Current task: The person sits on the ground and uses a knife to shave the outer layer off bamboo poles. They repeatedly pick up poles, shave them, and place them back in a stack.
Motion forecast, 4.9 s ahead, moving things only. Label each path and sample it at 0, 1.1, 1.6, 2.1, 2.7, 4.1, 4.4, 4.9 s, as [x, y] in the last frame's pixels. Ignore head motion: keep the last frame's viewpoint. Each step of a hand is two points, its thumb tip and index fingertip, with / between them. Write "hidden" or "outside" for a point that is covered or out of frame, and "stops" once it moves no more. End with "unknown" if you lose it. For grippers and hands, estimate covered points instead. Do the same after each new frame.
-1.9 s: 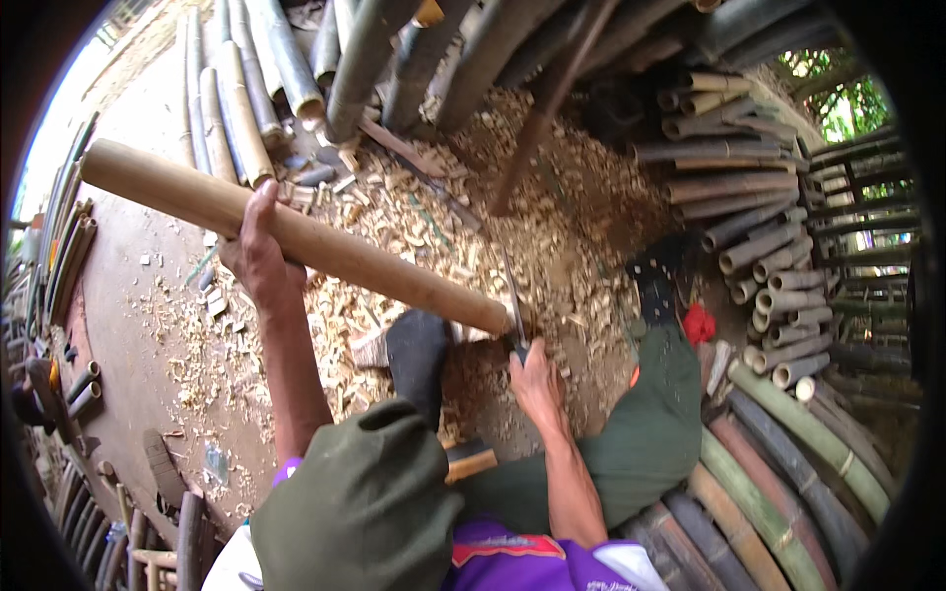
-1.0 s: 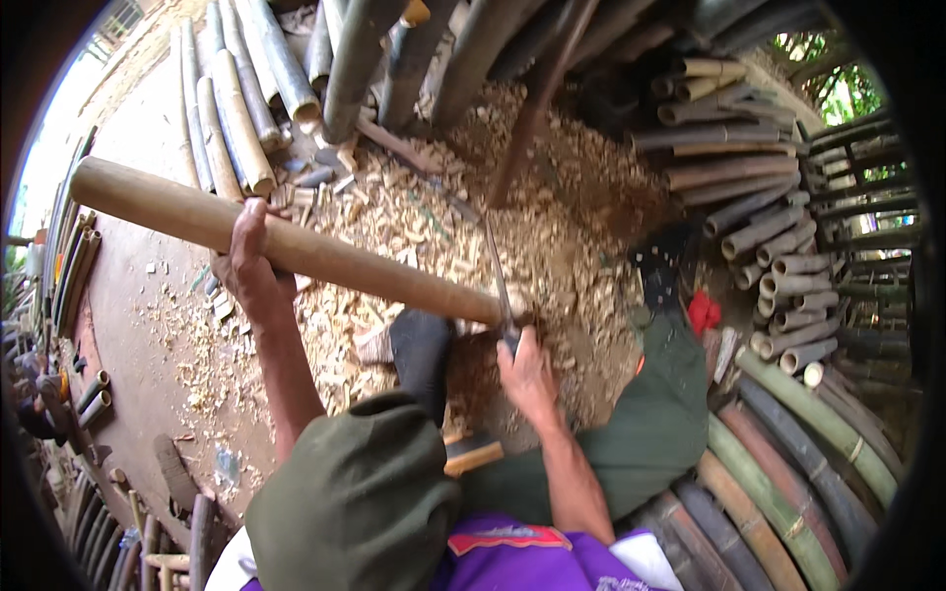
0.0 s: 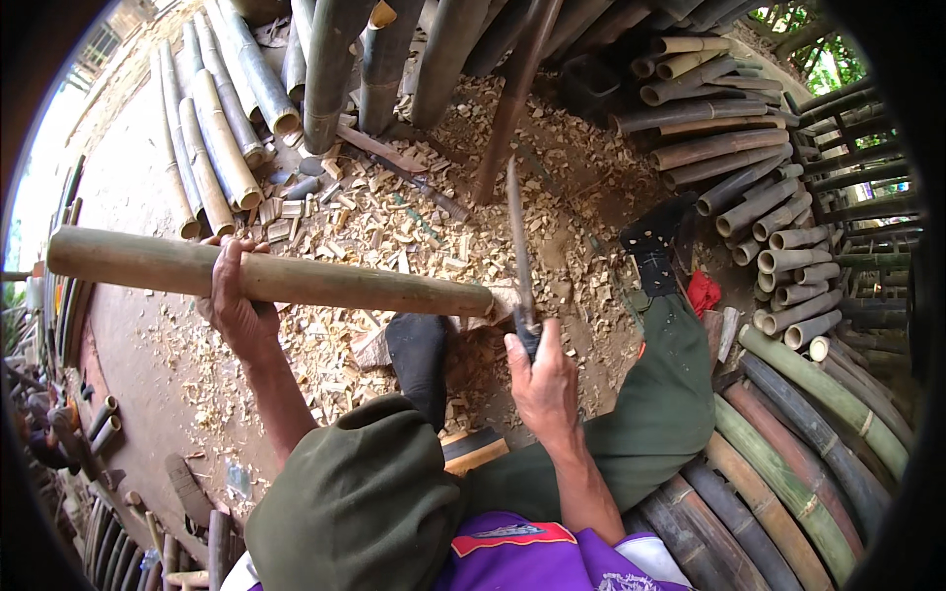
tan-green bamboo pole: [273, 278] [273, 311] [271, 333] [300, 287] [622, 39] outside stops
black-handled knife: [523, 266] [501, 307] [509, 329] [550, 312] stops
left hand: [233, 244]/[217, 235] [238, 335]/[216, 284] [239, 374]/[221, 298] [271, 291]/[270, 254] [566, 160]/[555, 120] [473, 310]/[470, 298] [481, 314]/[470, 305] [469, 331]/[462, 318]
right hand: [511, 339]/[533, 338] [500, 355]/[518, 355] [509, 363]/[526, 360] [551, 338]/[587, 311] [587, 348]/[622, 322] [484, 369]/[491, 370] [524, 304]/[522, 304] [662, 146]/[669, 150]

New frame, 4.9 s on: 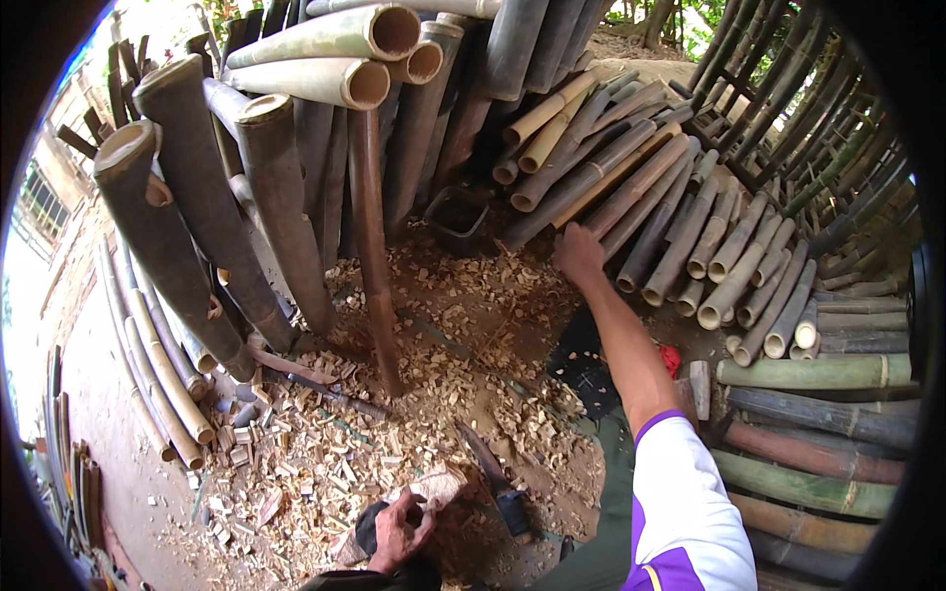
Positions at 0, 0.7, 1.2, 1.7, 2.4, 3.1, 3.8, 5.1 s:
black-handled knife: [492, 473] [492, 473] [492, 473] [492, 473] [492, 473] [482, 472] [439, 480] [440, 474]
tan-green bamboo pole with dark node: [615, 174] [620, 167] [730, 210] [828, 268] [290, 511] [268, 513] [272, 503] [259, 516]
left hand: [431, 513]/[421, 503] [425, 520]/[418, 510] [425, 501]/[416, 489] [341, 476]/[347, 452] [242, 472]/[251, 465] [233, 479]/[239, 475] [245, 466]/[245, 466] [238, 474]/[235, 474]
right hand: [558, 239]/[569, 237] [591, 207]/[590, 210] [704, 326]/[693, 311] [689, 582]/[654, 552] [525, 486]/[539, 459] [497, 520]/[507, 503] [466, 520]/[480, 513] [461, 525]/[477, 514]

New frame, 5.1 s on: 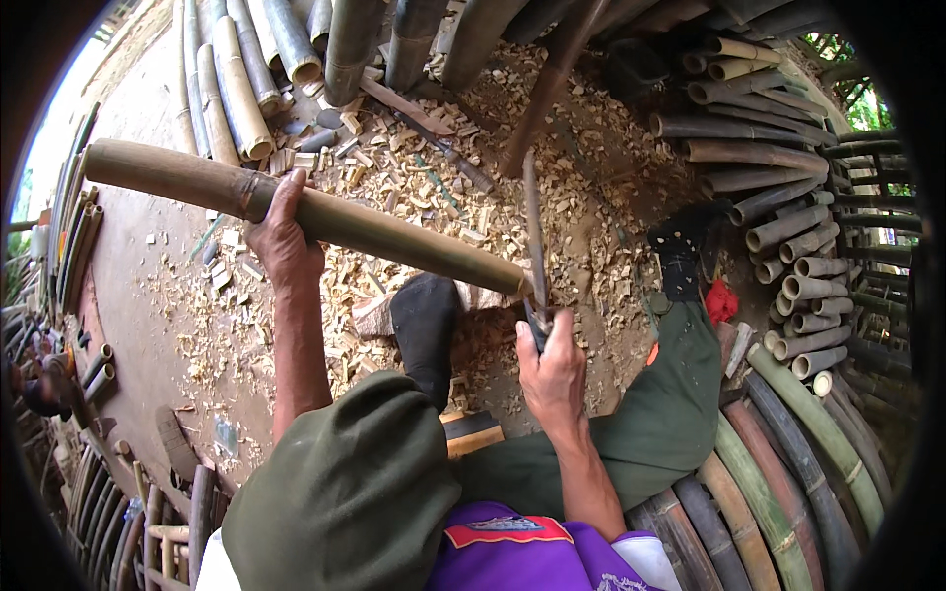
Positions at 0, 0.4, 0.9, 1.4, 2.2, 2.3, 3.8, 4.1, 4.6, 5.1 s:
black-handled knife: [537, 259] [541, 250] [552, 267] [521, 277] [515, 270] [516, 266] [530, 292] [548, 253] [544, 260] [517, 282]
tan-green bamboo pole with dark node: [313, 216] [310, 208] [307, 215] [307, 211] [301, 217] [301, 213] [297, 193] [293, 201] [298, 220] [296, 219]
left hand: [295, 173]/[285, 178] [300, 175]/[285, 162] [292, 170]/[282, 175] [296, 181]/[289, 172] [290, 181]/[281, 179] [290, 180]/[282, 178] [309, 160]/[294, 158] [303, 176]/[280, 157] [280, 179]/[260, 182] [281, 190]/[275, 183]

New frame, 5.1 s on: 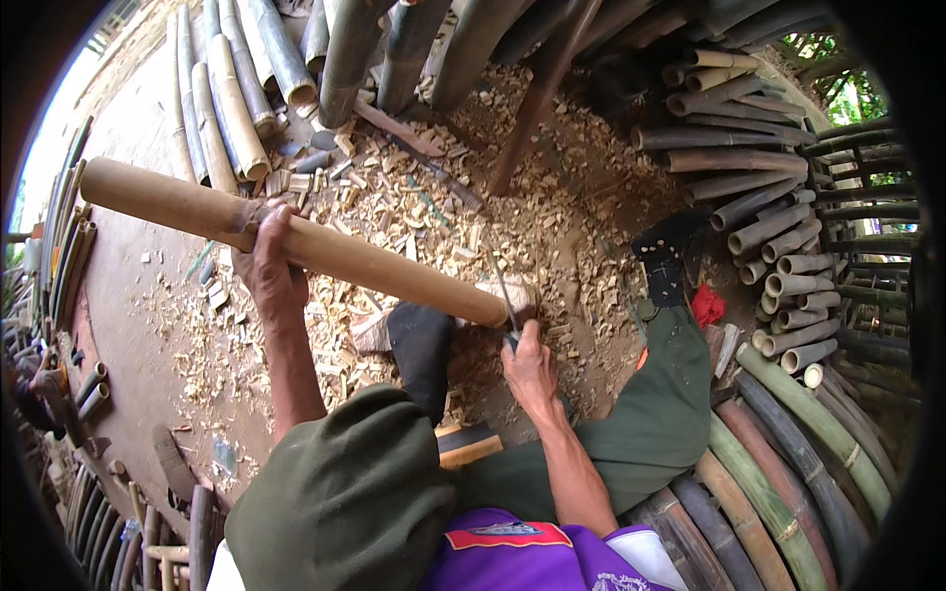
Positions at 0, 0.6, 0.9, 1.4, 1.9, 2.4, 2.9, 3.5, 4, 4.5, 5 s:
black-handled knife: [506, 295] [512, 281] [509, 292] [502, 287] [516, 277] [524, 277] [525, 275] [555, 298] [525, 293] [521, 302] [509, 290]
tan-green bamboo pole with dark node: [296, 241] [292, 249] [295, 243] [294, 249] [291, 247] [297, 261] [288, 257] [345, 257] [427, 225] [454, 218] [294, 94]
left hand: [281, 213]/[274, 206] [266, 207]/[253, 212] [273, 214]/[259, 207] [263, 217]/[251, 215] [259, 217]/[249, 203] [240, 227]/[238, 223] [257, 229]/[241, 216] [281, 235]/[284, 234] [459, 288]/[452, 266] [466, 238]/[476, 200] [328, 117]/[326, 63]
right hand: [509, 343]/[526, 337] [512, 330]/[529, 325] [511, 335]/[528, 330] [506, 334]/[523, 328] [518, 336]/[536, 331] [518, 339]/[538, 335] [518, 336]/[535, 332] [527, 333]/[533, 340] [504, 336]/[516, 340] [496, 337]/[507, 340] [483, 329]/[505, 323]

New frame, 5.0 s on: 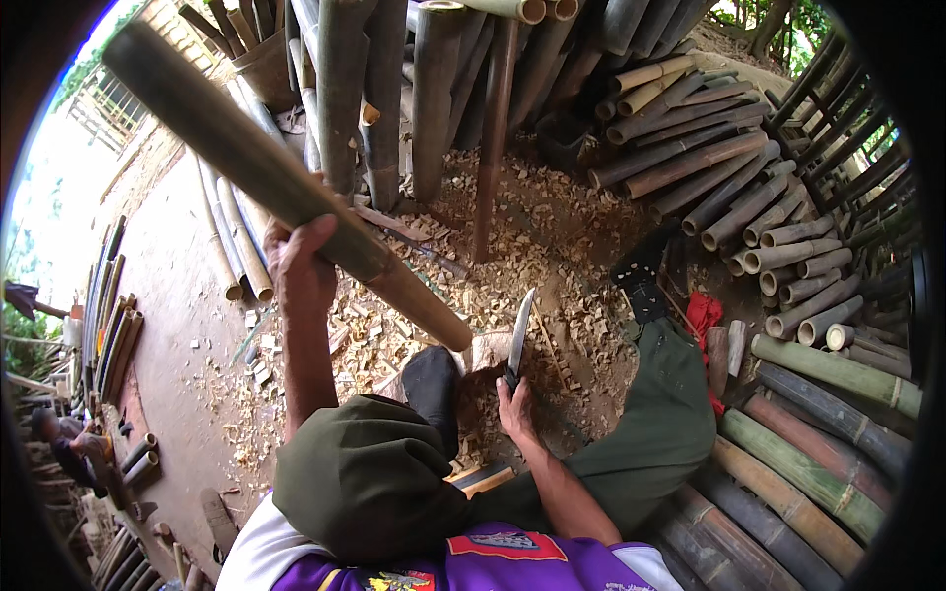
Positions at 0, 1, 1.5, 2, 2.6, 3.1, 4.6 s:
black-handled knife: [517, 343] [499, 328] [489, 325] [519, 331] [524, 342] [512, 324] [507, 335]
tan-green bamboo pole with dark node: [303, 207] [338, 307] [335, 305] [333, 304] [342, 302] stops
left hand: [324, 221]/[319, 184] [316, 275]/[312, 279] [316, 275]/[313, 274] [317, 282]/[312, 273] [323, 274]/[316, 276] [323, 280]/[313, 270] [322, 281]/[317, 268]
right hand: [497, 380]/[520, 374] [508, 375]/[521, 370] [499, 375]/[516, 367] [507, 374]/[524, 368] [523, 372]/[538, 366] [519, 374]/[535, 367] [515, 376]/[530, 369]

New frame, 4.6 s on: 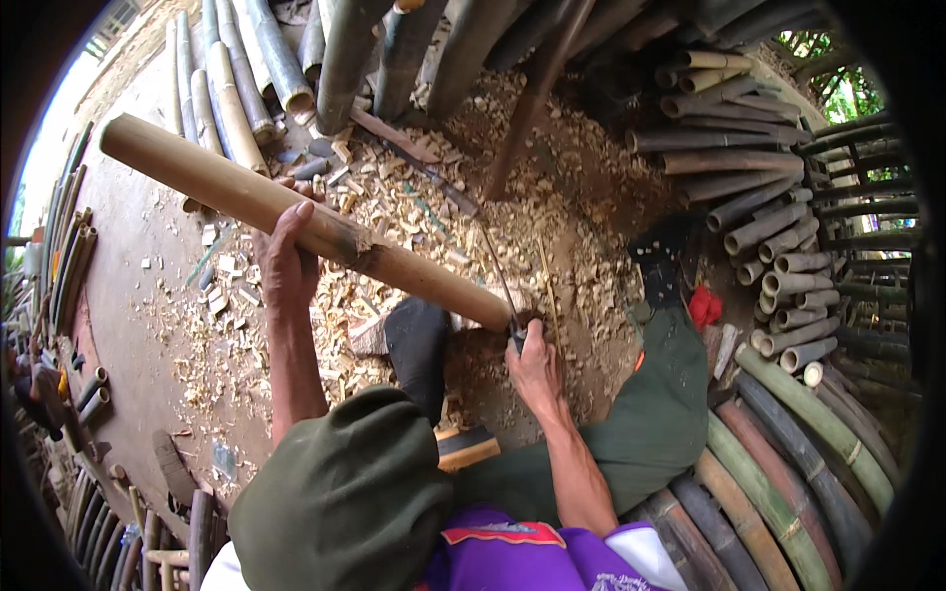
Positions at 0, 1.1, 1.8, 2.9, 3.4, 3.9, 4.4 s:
black-handled knife: [504, 288] [530, 276] [506, 284] [554, 289] [524, 312] [516, 302] [504, 290]
tan-green bamboo pole with dark node: [310, 225] [305, 230] [306, 231] [303, 238] [299, 245] [292, 243] [290, 255]
left hand: [293, 206]/[288, 187] [292, 200]/[286, 193] [290, 198]/[276, 199] [295, 227]/[281, 199] [282, 208]/[265, 210] [282, 223]/[262, 201] [281, 245]/[264, 208]

